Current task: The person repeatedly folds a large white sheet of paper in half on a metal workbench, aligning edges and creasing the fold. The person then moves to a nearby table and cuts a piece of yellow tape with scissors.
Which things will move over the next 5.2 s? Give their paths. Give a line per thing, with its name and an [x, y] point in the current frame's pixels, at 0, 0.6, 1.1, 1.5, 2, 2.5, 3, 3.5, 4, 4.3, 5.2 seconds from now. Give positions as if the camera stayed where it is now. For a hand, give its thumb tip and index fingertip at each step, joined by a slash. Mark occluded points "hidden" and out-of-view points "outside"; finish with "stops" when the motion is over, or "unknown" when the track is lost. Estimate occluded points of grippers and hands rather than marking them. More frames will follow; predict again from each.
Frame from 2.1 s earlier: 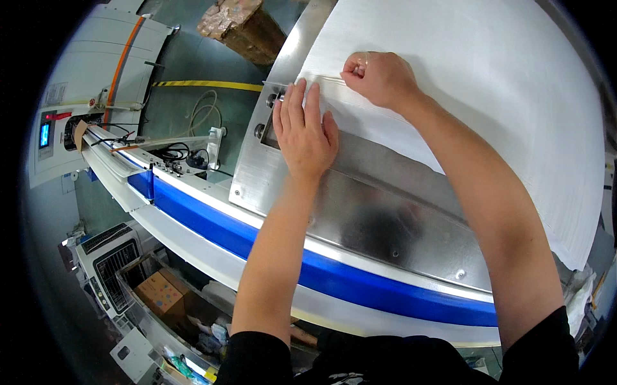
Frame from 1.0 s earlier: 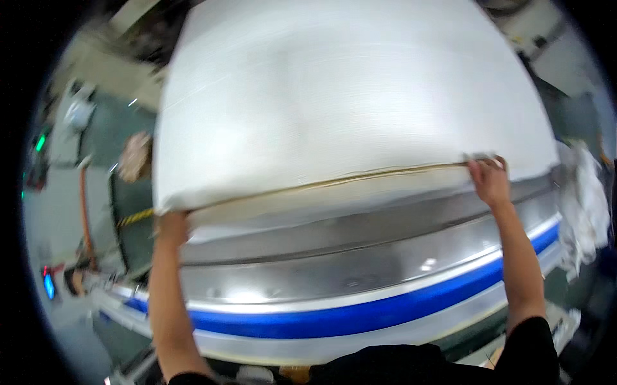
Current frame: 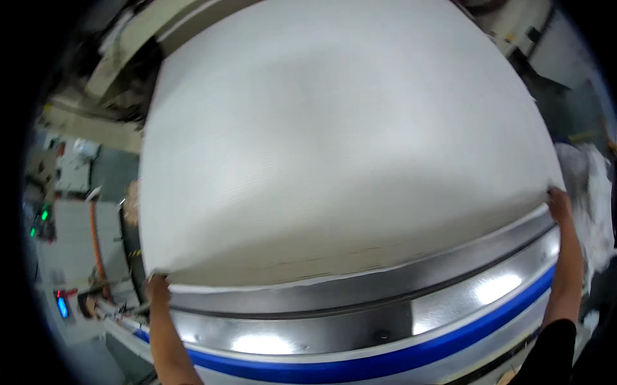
long folded stack of white paper: [352, 262] [341, 266] [373, 356] [358, 362] [375, 354] [295, 361] [295, 361] [189, 371] [105, 334] stops
long folded stack of white paper: hidden hidden hidden hidden hidden hidden hidden hidden hidden [209, 285] [190, 278]
left hand: [161, 290]/[160, 283] [138, 311]/[142, 303] [185, 367]/[186, 364] [189, 355]/[185, 353] [197, 333]/[194, 326] [219, 342]/[215, 336] [244, 341]/[243, 336] [300, 369]/[297, 361] [249, 339]/[244, 329] [205, 301]/[195, 292] [172, 280]/[157, 271]
right hand: [550, 197]/[549, 193] [578, 211]/[575, 203] [561, 284]/[558, 280] [558, 279]/[559, 279] [526, 315]/[524, 298] [498, 313]/[503, 300] [473, 308]/[473, 308] [407, 317]/[412, 312] [287, 318]/[294, 312] [184, 278]/[191, 273] [163, 253]/[166, 248]

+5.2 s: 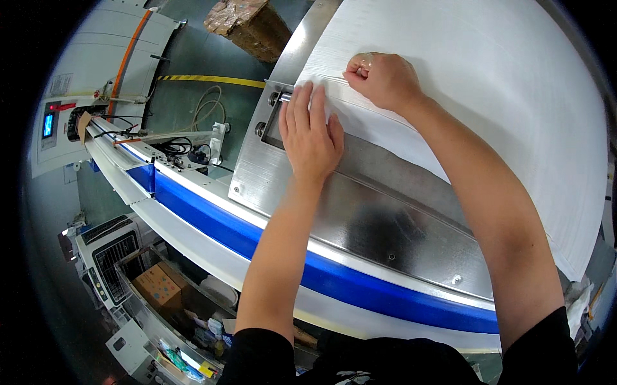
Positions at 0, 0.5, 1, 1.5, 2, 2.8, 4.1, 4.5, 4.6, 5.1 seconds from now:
long folded stack of white paper: [415, 140] [420, 134] [489, 197] [512, 232] [512, 234] [521, 291] [496, 328] [493, 336] stops
left hand: [334, 117]/[325, 89] [321, 112]/[320, 90] [288, 125]/[303, 98] [247, 92]/[249, 91] [223, 101]/[223, 93] [191, 180]/[204, 170] [439, 260]/[446, 254] [445, 272]/[448, 264] [438, 275]/[440, 267] [444, 336]/[453, 331]
right hand: [351, 75]/[354, 74] [350, 72]/[354, 72] [506, 204]/[509, 202] [568, 260]/[564, 261] [569, 283]/[571, 274] [563, 325]/[566, 316] [514, 344]/[516, 333] [515, 319]/[520, 309] [514, 318]/[518, 309] [508, 328]/[506, 302]

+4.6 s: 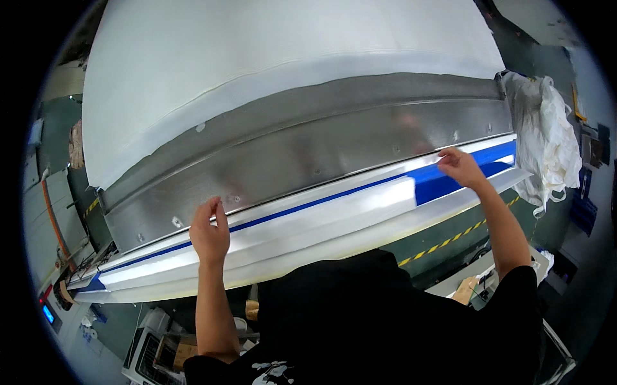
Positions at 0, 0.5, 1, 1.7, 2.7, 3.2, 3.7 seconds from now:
left hand: [221, 207]/[219, 199] [289, 254]/[289, 245] [269, 301]/[259, 301] [248, 354]/[247, 354] [269, 370]/[268, 368] outside outside
right hand: [439, 169]/[436, 155] [349, 199]/[316, 172] [254, 279]/[231, 280] [225, 354]/[221, 349] [237, 347]/[235, 343] [264, 360]/[265, 357] [260, 378]/[258, 376]

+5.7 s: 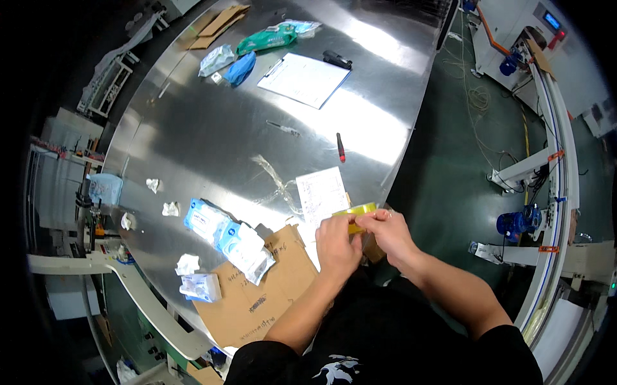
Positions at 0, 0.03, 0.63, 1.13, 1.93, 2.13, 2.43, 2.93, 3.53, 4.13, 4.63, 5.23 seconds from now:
yellow tape roll: [355, 218] [353, 215] [335, 208] [325, 204] [326, 202] [331, 203] [328, 202] [326, 202] [328, 197] [347, 209] [334, 175] [323, 179]
long screwdriver with red and black handle: [338, 136] [338, 136] [338, 136] [349, 136] [370, 195] [372, 195] [371, 196] [373, 194] [422, 175] [331, 218] [332, 178] [351, 153]
piece of clear tape: hidden hidden hidden hidden hidden hidden hidden hidden hidden hidden [276, 186] [323, 206]
left hand: [361, 234]/[354, 216] [359, 232]/[351, 215] [328, 211]/[325, 205] [317, 200]/[313, 196] [318, 187]/[318, 184] [323, 192]/[323, 189] [320, 196]/[320, 190] [324, 202]/[327, 195] [317, 198]/[317, 191] [322, 200]/[323, 201] [272, 189]/[273, 185] [321, 215]/[320, 201]
right hand: [361, 219]/[360, 221] [359, 217]/[357, 219] [353, 177]/[354, 180] [352, 150]/[360, 151] [389, 203]/[393, 204] [390, 201]/[396, 203] [390, 205]/[396, 202] [388, 202]/[392, 199] [433, 187]/[437, 188] [342, 228]/[349, 215] [330, 193]/[338, 184] [335, 207]/[352, 198]

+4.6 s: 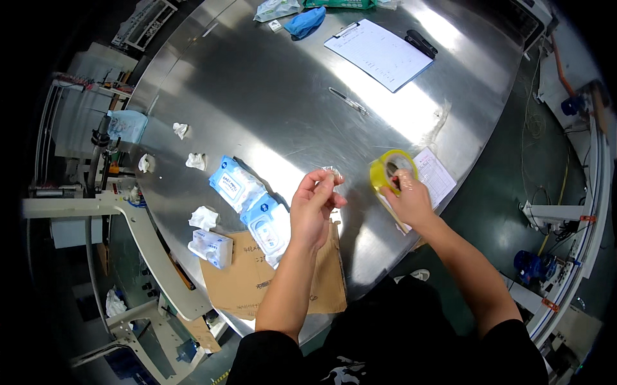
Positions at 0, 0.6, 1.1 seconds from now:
long screwdriver with red and black handle: [393, 179] [454, 191] [528, 212]
piece of clear tape: [333, 176] [392, 225] [419, 236]
left hand: [328, 179]/[329, 173] [387, 235]/[387, 216] [401, 253]/[403, 232]
right hand: [383, 192]/[394, 185] [407, 233]/[425, 226] [462, 236]/[477, 239]

